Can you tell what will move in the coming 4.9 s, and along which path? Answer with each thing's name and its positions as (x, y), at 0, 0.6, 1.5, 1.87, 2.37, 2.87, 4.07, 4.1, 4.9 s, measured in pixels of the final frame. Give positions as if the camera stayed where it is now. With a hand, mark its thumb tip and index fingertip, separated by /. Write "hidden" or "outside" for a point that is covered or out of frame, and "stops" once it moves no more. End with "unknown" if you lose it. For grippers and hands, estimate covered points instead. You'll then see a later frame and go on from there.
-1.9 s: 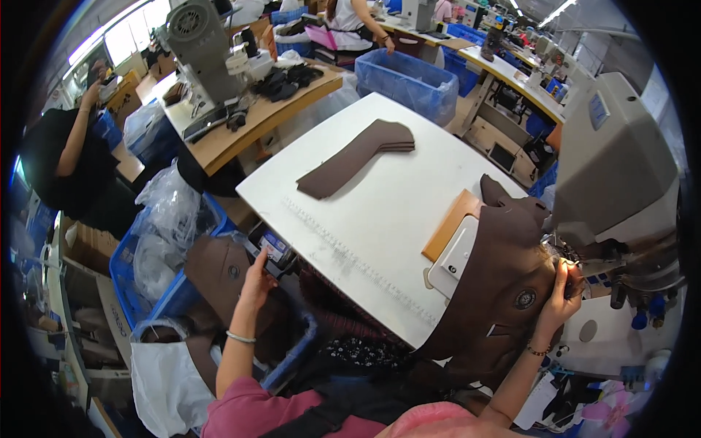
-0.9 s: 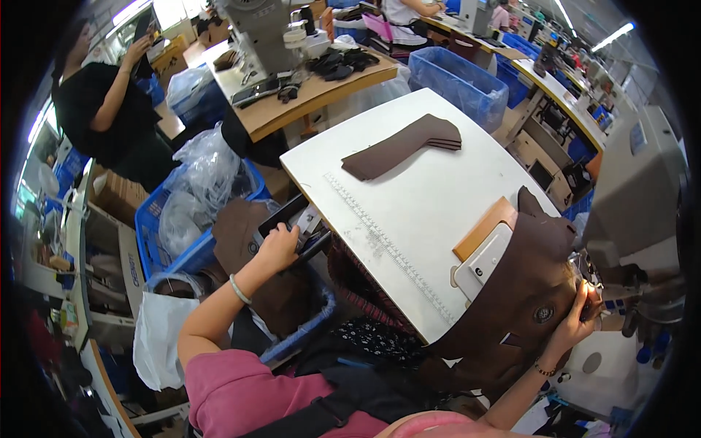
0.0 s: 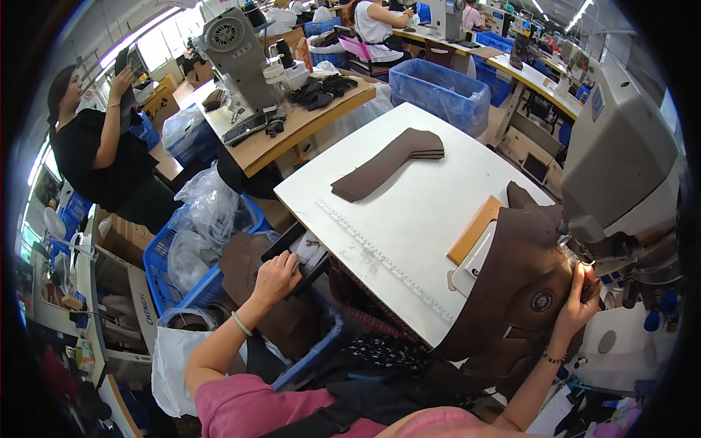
small clear box with blue label: hidden (284, 250) (392, 95) (401, 91) (403, 122) (399, 122) (374, 71) (374, 71) hidden
brown leather boot upper with round emblem: (515, 301) (525, 302) (513, 297) (514, 296) (513, 300) (513, 297) (551, 336) (554, 338) (534, 326)
left hand: (296, 269)/(295, 254) (285, 256)/(276, 243) (390, 103)/(399, 91) (396, 97)/(402, 85) (396, 121)/(405, 111) (407, 129)/(398, 117) (382, 73)/(368, 68) (381, 73)/(367, 68) (378, 84)/(367, 75)
right hand: (580, 270)/(580, 268) (587, 259)/(586, 253) (579, 262)/(580, 260) (577, 268)/(577, 265) (576, 275)/(577, 269) (577, 270)/(578, 266) (594, 341)/(595, 340) (596, 343)/(597, 343) (586, 316)/(582, 314)

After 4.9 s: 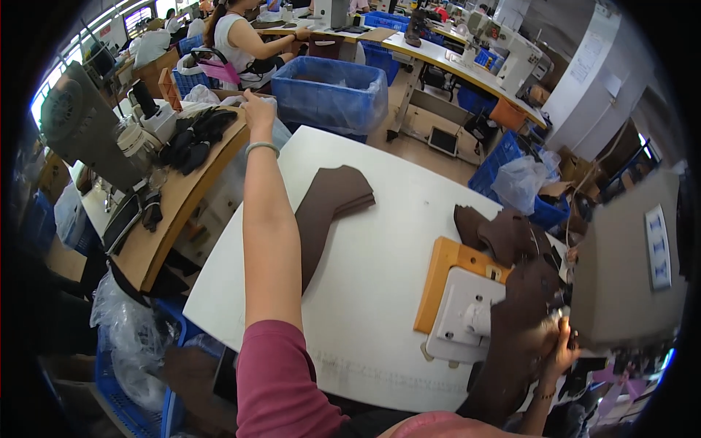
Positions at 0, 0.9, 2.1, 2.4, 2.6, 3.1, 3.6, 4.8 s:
brown leather boot upper with round emblem: (517, 345) (508, 359) (493, 320) (494, 319) (492, 321) (484, 350) (503, 360) (503, 357)
left hand: (256, 100)/(241, 91) (524, 339)/(540, 330) (541, 302)/(544, 290) (538, 301)/(542, 286) (537, 301)/(539, 288) (537, 312)/(542, 292) (543, 308)/(548, 292) unknown
right hand: (566, 325)/(560, 321) (559, 302)/(560, 297) (558, 263)/(559, 250) (558, 262)/(559, 252) (556, 263)/(557, 252) (547, 283)/(550, 277) (555, 299)/(556, 300) (556, 296)/(557, 290)

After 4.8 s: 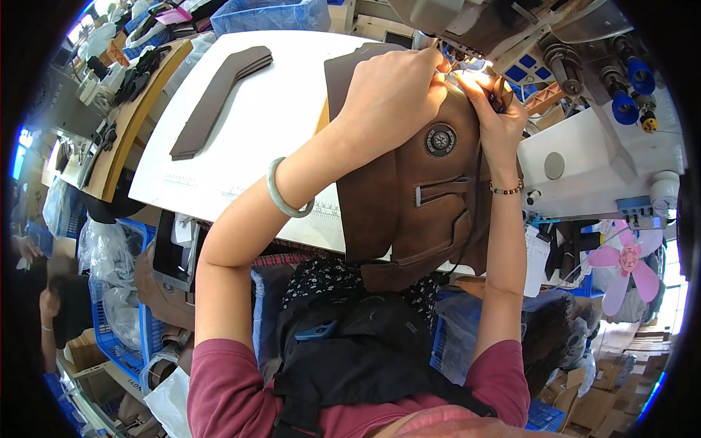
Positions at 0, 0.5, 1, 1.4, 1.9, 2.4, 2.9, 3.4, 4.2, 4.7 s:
brown leather boot upper with round emblem: (423, 175) (423, 173) (423, 173) (423, 174) (422, 173) (422, 172) (422, 174) (418, 186) (407, 172) (407, 172)
curved brown leather strip: (199, 395) (199, 395) (199, 395) (199, 395) (199, 395) (199, 395) (199, 395) (199, 395) (191, 369) (209, 375)
blue-handled thread snips: (498, 96) (497, 95) (496, 94) (494, 91) (493, 90) (495, 94) (490, 112) (516, 141) (528, 145) (508, 174)
right hand: (465, 84)/(466, 81) (465, 83)/(469, 85) (461, 83)/(465, 82) (462, 84)/(461, 74) (459, 83)/(458, 76) (463, 85)/(462, 79) (467, 99)/(473, 85) (486, 124)/(485, 107) (496, 123)/(491, 108) (491, 146)/(490, 137)

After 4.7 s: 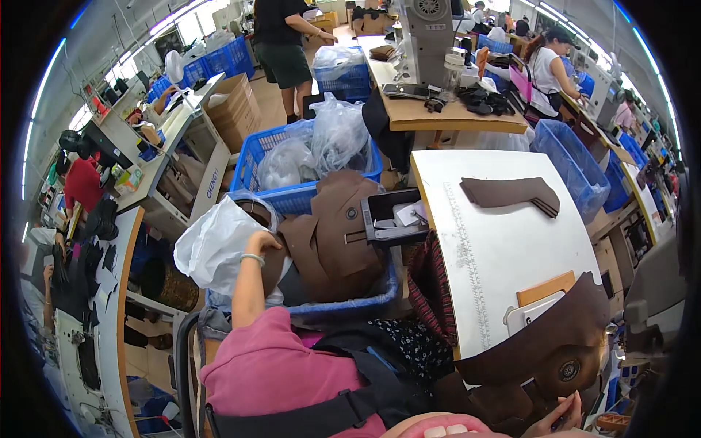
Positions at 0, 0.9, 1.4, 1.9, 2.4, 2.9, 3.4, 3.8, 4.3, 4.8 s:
curved brown leather strip: (274, 263) (355, 146) (335, 143) (333, 148) (242, 238) (331, 233) stops
blue-handled thread snips: (562, 418) (570, 414) (571, 416) (564, 416) (561, 421) (569, 402) (570, 409) (564, 410) (567, 408) (567, 420)
left hand: (283, 245)/(269, 242) (335, 110)/(343, 113) (313, 113)/(323, 114) (323, 121)/(331, 121) (247, 216)/(250, 216) (330, 143)/(312, 139) (593, 292)/(607, 284) (606, 297)/(617, 296) (603, 308)/(612, 304) (593, 348)/(589, 334)
right hand: (576, 395)/(580, 391) (575, 397)/(584, 388) (578, 397)/(586, 389) (572, 400)/(582, 391) (569, 404)/(578, 396) (575, 382)/(589, 378) (577, 390)/(592, 387) (573, 396)/(591, 392) (581, 391)/(592, 389) (581, 397)/(591, 397)

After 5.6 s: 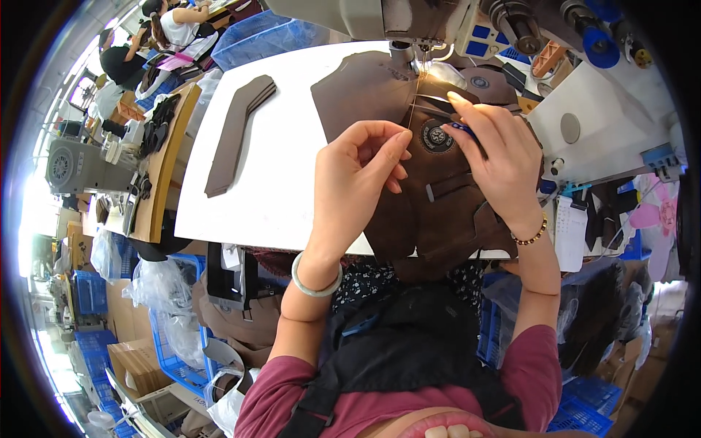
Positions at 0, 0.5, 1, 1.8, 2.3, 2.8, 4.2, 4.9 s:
blue-handled thread snips: (451, 118) (482, 130) (523, 101) (529, 147) (507, 144) (477, 117) (457, 95) (453, 93)
left hand: (404, 136)/(403, 135) (368, 154)/(368, 150) (249, 250)/(254, 248) (266, 277)/(277, 284) (375, 116)/(375, 98) (404, 85)/(394, 81) (410, 81)/(399, 79) (409, 82)/(400, 80)
right hand: (454, 129)/(457, 101) (468, 130)/(475, 104) (506, 104)/(523, 89) (507, 120)/(508, 116) (483, 129)/(495, 110) (472, 126)/(487, 99) (454, 101)/(467, 89) (455, 101)/(463, 81)

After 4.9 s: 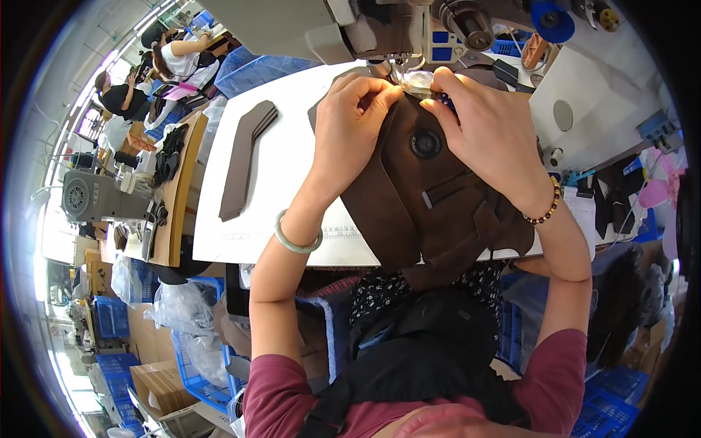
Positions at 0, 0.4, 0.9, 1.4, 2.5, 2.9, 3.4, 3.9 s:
brown leather boot upper with round emblem: (416, 181) (416, 181) (418, 178) (448, 166) stops
blue-handled thread snips: (436, 96) (439, 144) (485, 137) (495, 83) (474, 84) (522, 92) (500, 109) (501, 108)
left hand: (393, 91)/(385, 91) (355, 99)/(351, 98) (337, 143)/(376, 108) (363, 157)/(390, 112) (349, 161)/(398, 112) stops
right hand: (439, 103)/(443, 83) (439, 149)/(446, 128) (468, 132)/(471, 122) (474, 91)/(486, 111) (463, 60)/(464, 88) (493, 69)/(500, 81) (472, 109)/(497, 127) (472, 108)/(493, 126)

